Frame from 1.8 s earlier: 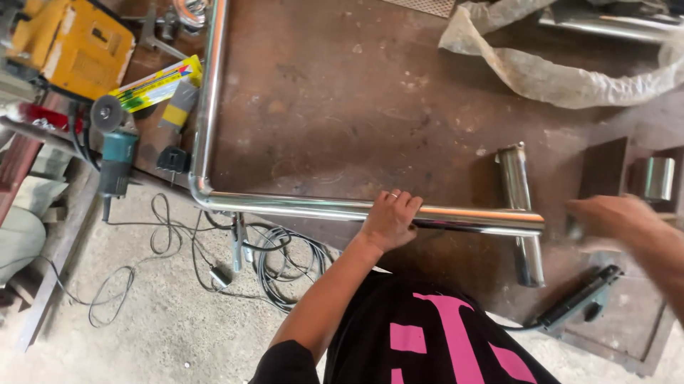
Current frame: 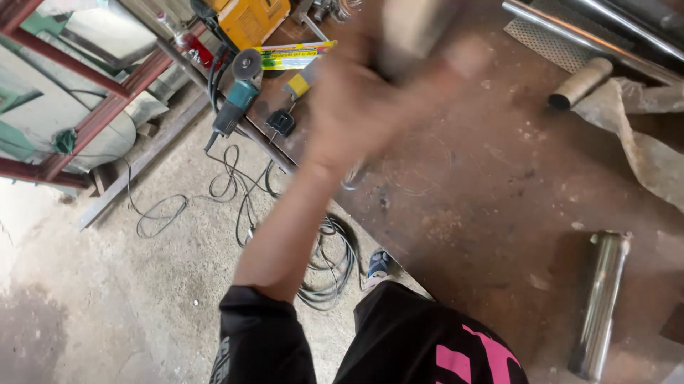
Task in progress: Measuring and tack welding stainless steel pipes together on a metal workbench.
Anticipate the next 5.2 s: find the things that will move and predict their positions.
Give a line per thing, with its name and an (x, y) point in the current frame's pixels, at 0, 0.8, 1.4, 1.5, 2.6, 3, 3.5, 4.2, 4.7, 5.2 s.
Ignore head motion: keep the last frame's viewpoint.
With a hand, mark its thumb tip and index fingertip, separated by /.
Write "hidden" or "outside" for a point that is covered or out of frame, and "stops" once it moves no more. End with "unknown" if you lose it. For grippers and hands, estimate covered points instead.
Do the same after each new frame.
long bent stainless steel pipe: (351, 181) (431, 161) (435, 189) (434, 193) (451, 182) (449, 186) (450, 188) (452, 193) stops
black welding electrode holder with rod: (604, 374) (604, 374) (604, 374) (604, 374) outside (547, 297) (504, 314) (489, 287) (488, 280) (488, 270)
left hand: (463, 76)/(423, 6) (177, 149)/(191, 149) (228, 175)/(237, 186) (233, 180)/(238, 186) (404, 199)/(389, 178) (404, 197)/(390, 182) (401, 198)/(388, 185) (399, 200)/(389, 185) stops
right hand: (682, 250)/(666, 241) (421, 123)/(437, 123) (451, 144)/(469, 149) (515, 200)/(523, 204) (608, 379)/outside (522, 323)/(552, 310) (504, 357)/(508, 350) (486, 329)/(491, 326) (483, 324)/(489, 323) (482, 316)/(486, 311)

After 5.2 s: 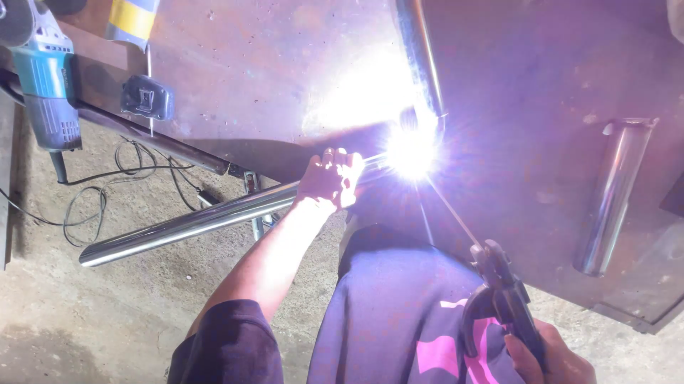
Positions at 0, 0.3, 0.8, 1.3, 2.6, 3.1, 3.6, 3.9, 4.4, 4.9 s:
long bent stainless steel pipe: (431, 140) (428, 141) (426, 140) (425, 134) (394, 121) (395, 102) (396, 118) (396, 196) (436, 100) (414, 101)
black welding electrode holder with rod: (510, 302) (510, 301) (510, 304) (545, 307) (675, 305) (667, 282) stops
left hand: (358, 182)/(347, 161) (366, 182)/(346, 162) (361, 180)/(342, 165) (364, 177)/(342, 163) (223, 256)/(222, 262) (124, 226)/(147, 224) (41, 275)/(48, 266) outside unknown
right hand: (511, 342)/(512, 324) (497, 342)/(503, 331) (509, 341)/(509, 332) (532, 338)/(533, 327) (645, 282)/(643, 297) (630, 282)/(628, 286) (605, 277)/(616, 280) (681, 252)/outside unknown

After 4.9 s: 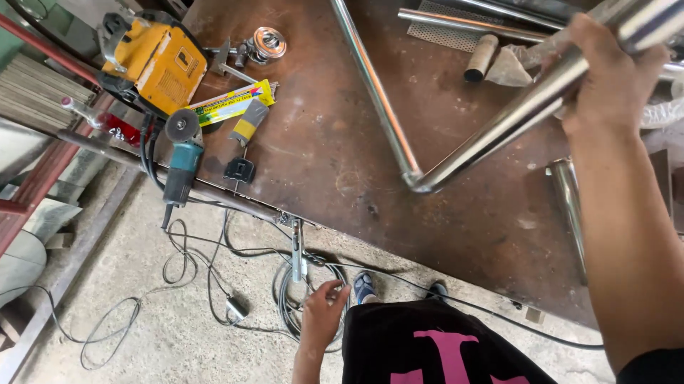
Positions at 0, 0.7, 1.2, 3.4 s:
long bent stainless steel pipe: (419, 183) (342, 226) (344, 211) (314, 223)
short straight stainless steel pipe: (570, 213) (570, 213) (540, 186) hidden
left hand: (347, 290)/(341, 284) (472, 180)/(460, 149) (453, 182)/(449, 155) (449, 217)/(457, 203)
right hand: (584, 23)/(629, 26) (505, 155)/(505, 139) (537, 227)/(552, 223) (675, 214)/(655, 219)

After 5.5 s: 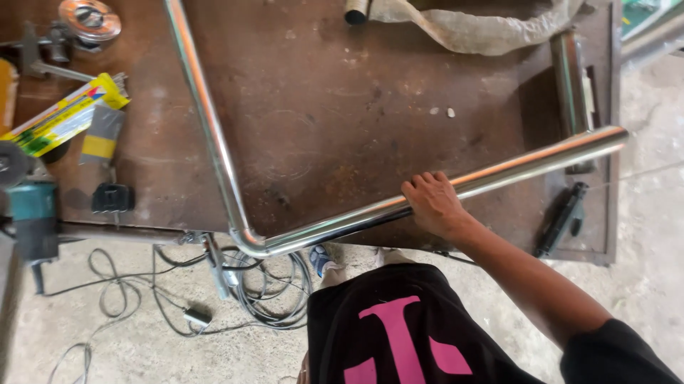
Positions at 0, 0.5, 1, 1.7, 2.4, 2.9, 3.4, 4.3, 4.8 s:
long bent stainless steel pipe: (252, 245) (264, 227) (269, 223) (275, 231) (261, 226) stops
black tape measure with yellow blade: (112, 198) (112, 198) (112, 198) (112, 198) (112, 198) (124, 186) (320, 238) (377, 282) (328, 273)
right hand: (421, 207)/(413, 195) (422, 199)/(418, 182) (422, 197)/(426, 182) (418, 202)/(427, 179) (350, 216)/(357, 199) (291, 227)/(296, 216) (319, 251)/(318, 228) (380, 280)/(377, 272) (332, 272)/(333, 265)

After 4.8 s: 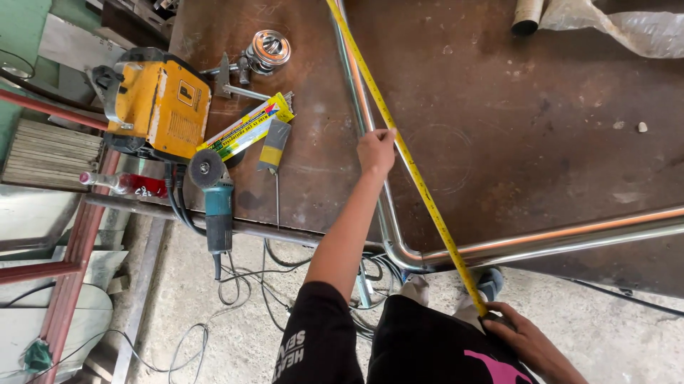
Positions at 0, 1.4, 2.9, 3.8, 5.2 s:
black tape measure with yellow blade: (496, 325) (435, 291) (426, 295) stops
left hand: (392, 131)/(394, 138) (376, 133)/(375, 139) (372, 135)/(372, 141) stops
right hand: (488, 322)/(480, 313) (427, 285)/(425, 276) (420, 288)/(418, 279) (415, 293)/(416, 282) (415, 292)/(419, 279)

